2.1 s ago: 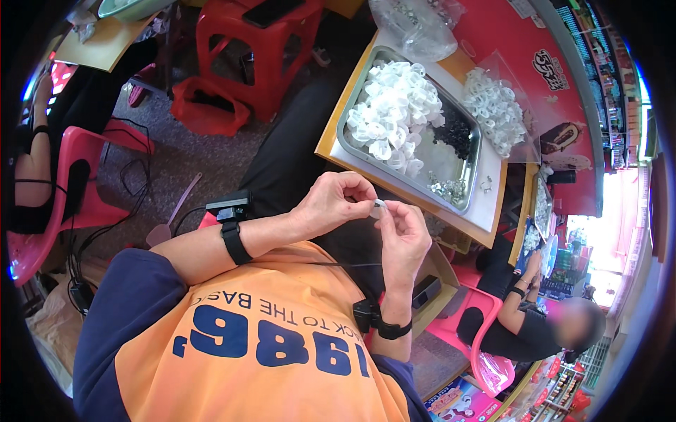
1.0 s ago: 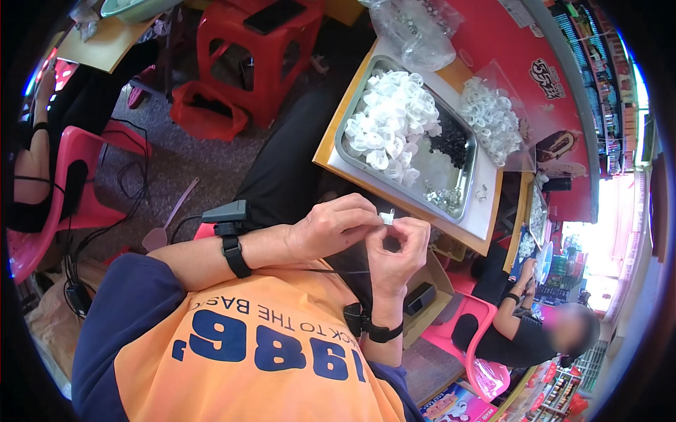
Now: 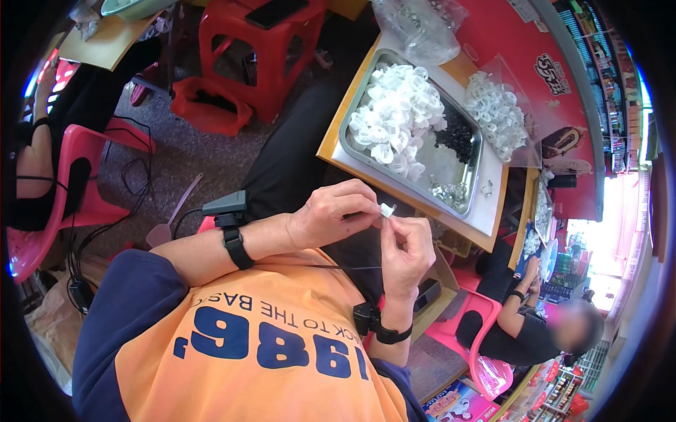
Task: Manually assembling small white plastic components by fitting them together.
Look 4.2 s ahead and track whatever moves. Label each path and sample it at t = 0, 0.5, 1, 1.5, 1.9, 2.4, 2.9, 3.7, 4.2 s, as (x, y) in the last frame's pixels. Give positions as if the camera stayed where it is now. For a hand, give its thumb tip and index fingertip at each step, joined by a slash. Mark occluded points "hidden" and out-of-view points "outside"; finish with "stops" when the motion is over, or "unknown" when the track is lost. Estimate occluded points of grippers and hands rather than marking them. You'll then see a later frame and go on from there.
white plastic cap: (387, 210) (388, 210) (388, 207) (552, 114) hidden hidden hidden hidden hidden
white plastic cap: hidden hidden hidden hidden (411, 177) (423, 169) (401, 198) (399, 191) (401, 190)
left hand: (371, 213)/(375, 208) (373, 216)/(375, 210) (375, 213)/(380, 202) (370, 214)/(381, 198) (349, 202)/(353, 209) (408, 167)/(409, 162) (398, 182)/(403, 184) (396, 176)/(402, 181) (398, 177)/(404, 181)
right hand: (383, 221)/(391, 222) (385, 219)/(392, 221) (387, 216)/(394, 215) (550, 129)/(552, 125) (421, 176)/(424, 169) (431, 174)/(435, 167) (447, 184)/(446, 180) (452, 169)/(448, 165) (443, 176)/(439, 175)

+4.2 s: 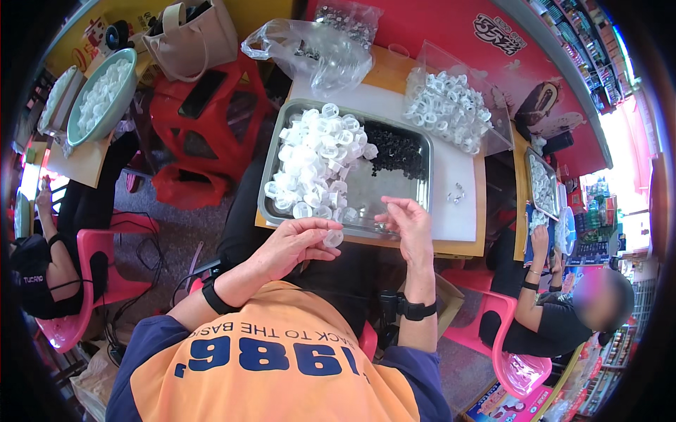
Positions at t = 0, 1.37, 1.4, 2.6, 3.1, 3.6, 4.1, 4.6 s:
white plastic cap: (333, 237) (328, 225) (327, 225) (332, 227) (334, 230) (334, 231) (334, 234) (331, 237)
small silver metal insert: (383, 202) (346, 226) (346, 226) (333, 230) (335, 232) (335, 232) (334, 234) (331, 237)
left hand: (323, 227)/(337, 226) (335, 219)/(337, 226) (335, 219)/(337, 226) (320, 220)/(337, 215) (324, 224)/(338, 219) (322, 220)/(340, 217) (322, 223)/(340, 219) (317, 226)/(333, 222)
right hand: (389, 203)/(385, 202) (348, 230)/(349, 221) (348, 230)/(349, 222) (336, 235)/(339, 230) (338, 238)/(342, 233) (335, 243)/(337, 231) (374, 201)/(375, 195) (379, 175)/(380, 172)

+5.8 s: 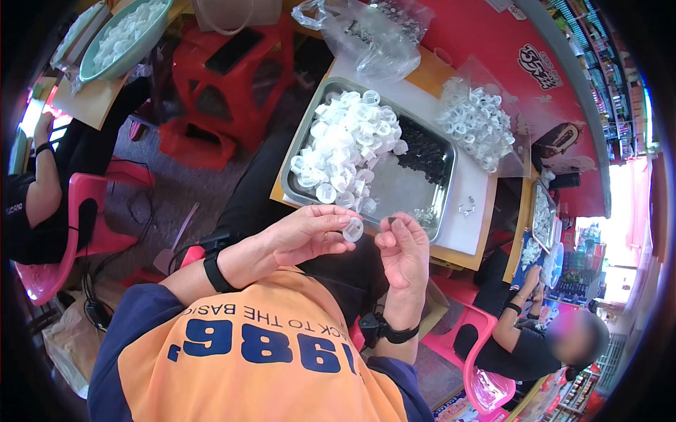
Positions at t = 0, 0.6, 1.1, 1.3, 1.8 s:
small black plastic insert: (391, 220) (355, 235) (351, 237) hidden hidden
left hand: (343, 213)/(357, 216) (345, 218)/(351, 228) (345, 221)/(352, 230) (346, 223)/(350, 232) (344, 217)/(348, 222)
right hand: (398, 220)/(395, 215) (359, 237)/(362, 228) (356, 239)/(359, 230) (354, 238)/(357, 231) (356, 233)/(358, 225)

